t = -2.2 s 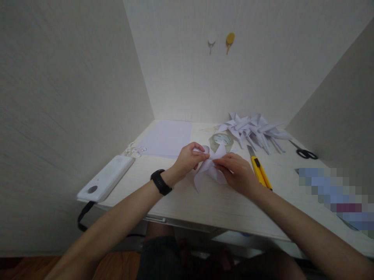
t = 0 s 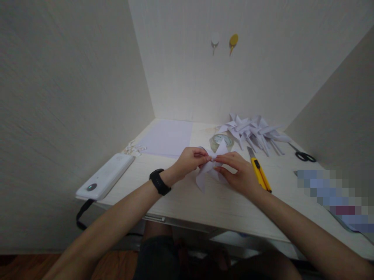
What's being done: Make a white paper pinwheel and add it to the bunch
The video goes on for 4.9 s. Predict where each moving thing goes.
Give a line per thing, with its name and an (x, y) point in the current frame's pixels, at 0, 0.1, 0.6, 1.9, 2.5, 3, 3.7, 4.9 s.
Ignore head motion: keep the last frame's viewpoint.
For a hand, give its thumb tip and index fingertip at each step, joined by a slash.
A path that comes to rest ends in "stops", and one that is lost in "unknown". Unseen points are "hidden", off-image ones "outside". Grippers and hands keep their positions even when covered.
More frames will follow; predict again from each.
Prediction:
white paper pinwheel: (213, 163) (213, 162) (213, 164) (212, 168) (212, 169) (212, 170) (214, 174) (213, 166)
left hand: (213, 159)/(210, 161) (213, 159)/(210, 161) (214, 161)/(209, 163) (213, 160)/(206, 166) (212, 161)/(205, 168) (215, 162)/(210, 163) (215, 167)/(215, 169) (198, 145)/(196, 150)
right hand: (217, 166)/(213, 161) (217, 166)/(213, 163) (217, 167)/(213, 164) (216, 167)/(216, 165) (215, 168)/(214, 165) (215, 167)/(215, 164) (215, 169)/(217, 166) (220, 164)/(218, 167)

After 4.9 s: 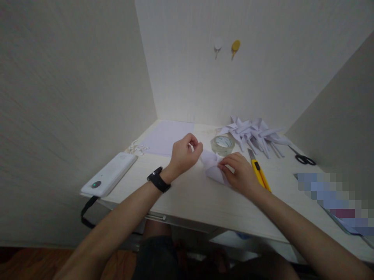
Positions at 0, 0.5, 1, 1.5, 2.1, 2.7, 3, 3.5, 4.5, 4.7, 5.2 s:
white paper pinwheel: (214, 166) (222, 155) (217, 155) (217, 153) (223, 152) (224, 151) (224, 150) (224, 153) (213, 156) (212, 160) (217, 159)
left hand: (200, 146)/(198, 150) (220, 168)/(224, 160) (213, 153)/(214, 154) (214, 151)/(215, 156) (215, 154)/(221, 150) (216, 153)/(221, 149) (216, 154)/(220, 151) (218, 156)/(221, 153) (215, 160)/(216, 160) (216, 162)/(216, 164) (218, 164)/(217, 167)
right hand: (221, 165)/(219, 168) (230, 156)/(229, 158) (228, 159)/(226, 159) (228, 161)/(223, 160) (232, 158)/(229, 158) (232, 158)/(229, 158) (232, 158)/(229, 158) (231, 159)/(227, 160) (227, 162)/(224, 159) (223, 165)/(219, 160) (222, 164)/(221, 164)

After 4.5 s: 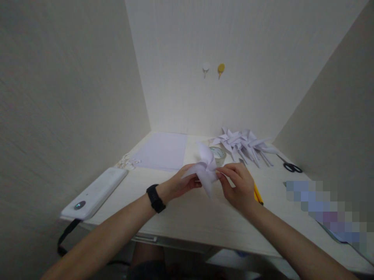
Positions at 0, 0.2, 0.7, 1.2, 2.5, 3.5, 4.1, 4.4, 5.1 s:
white paper pinwheel: (206, 169) (205, 173) (209, 172) (213, 192) (284, 161) (259, 175) (255, 175) (256, 175) (248, 170)
left hand: (207, 173)/(208, 173) (208, 175)/(209, 177) (210, 177)/(210, 180) (216, 182)/(208, 184) (234, 168)/(234, 171) (243, 172)/(242, 164) (243, 176)/(248, 167) (242, 176)/(248, 167) (235, 170)/(243, 168)
right hand: (219, 174)/(216, 171) (215, 178)/(211, 173) (214, 177)/(213, 177) (227, 187)/(213, 183) (280, 165)/(280, 160) (261, 174)/(252, 168) (255, 175)/(250, 167) (255, 175)/(249, 170) (246, 173)/(243, 159)

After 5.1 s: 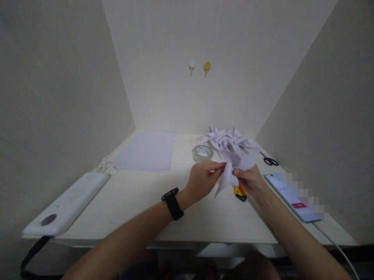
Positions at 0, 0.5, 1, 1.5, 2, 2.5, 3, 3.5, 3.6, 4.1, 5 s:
white paper pinwheel: (233, 168) (233, 181) (231, 181) (231, 180) (231, 181) (230, 181) (230, 181) (233, 183) (233, 184) (233, 184) (233, 188)
left hand: (221, 169)/(228, 166) (227, 170)/(229, 166) (228, 169)/(226, 170) (227, 170)/(226, 172) (227, 170)/(226, 172) (227, 170)/(227, 173) (227, 170)/(227, 173) (230, 175)/(229, 173) (230, 175)/(229, 174) (230, 174)/(230, 174) (231, 176)/(230, 178)
right hand: (232, 171)/(228, 157) (230, 177)/(227, 165) (229, 180)/(229, 169) (228, 180)/(227, 169) (227, 183)/(228, 170) (228, 183)/(228, 170) (229, 182)/(230, 170) (235, 179)/(233, 172) (234, 180)/(232, 174) (236, 181)/(233, 174) (235, 184)/(232, 177)

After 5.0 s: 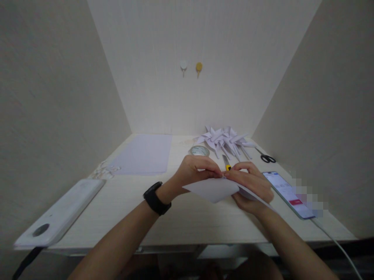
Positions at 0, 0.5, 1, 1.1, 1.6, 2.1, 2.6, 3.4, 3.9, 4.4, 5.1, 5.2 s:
white paper pinwheel: (226, 189) (227, 185) (234, 148) (235, 146) (227, 149) (227, 145) (217, 142) (216, 142) (210, 139) (212, 141) (207, 141) (207, 142)
left hand: (224, 177)/(223, 179) (223, 175)/(223, 176) (216, 164)/(221, 167) (215, 164)/(219, 167) (215, 166)/(213, 168) (215, 172)/(211, 169) (214, 171)/(210, 169) (214, 171)/(210, 168) (214, 174)/(210, 168) (213, 177)/(210, 173) (217, 173)/(212, 171) (217, 174)/(213, 171)
right hand: (228, 184)/(224, 178) (228, 180)/(224, 176) (234, 151)/(238, 148) (234, 145)/(238, 145) (242, 156)/(252, 139) (232, 162)/(233, 155) (229, 163)/(227, 160) (219, 165)/(224, 154) (219, 162)/(219, 161) (202, 183)/(198, 176) (212, 175)/(210, 172) (212, 175)/(211, 173)

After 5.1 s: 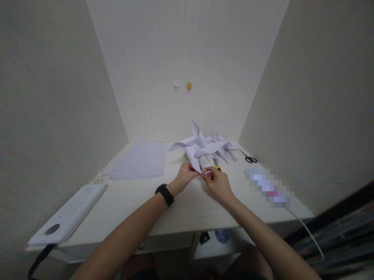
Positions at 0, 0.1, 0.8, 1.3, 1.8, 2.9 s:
white paper pinwheel: (198, 146) (198, 146) (237, 135) (238, 143) (234, 141) (235, 149)
rolled white paper stick: (203, 170) (204, 170) (239, 149) (240, 154) (237, 152) hidden
left hand: (207, 172)/(204, 171) (207, 173)/(204, 171) (204, 175)/(206, 171) (205, 177)/(207, 174) (205, 177)/(207, 175) (206, 175)/(202, 182)
right hand: (203, 174)/(202, 172) (204, 175)/(202, 173) (238, 156)/(240, 156) (242, 159)/(246, 157) (236, 156)/(242, 154) (227, 157)/(227, 155)

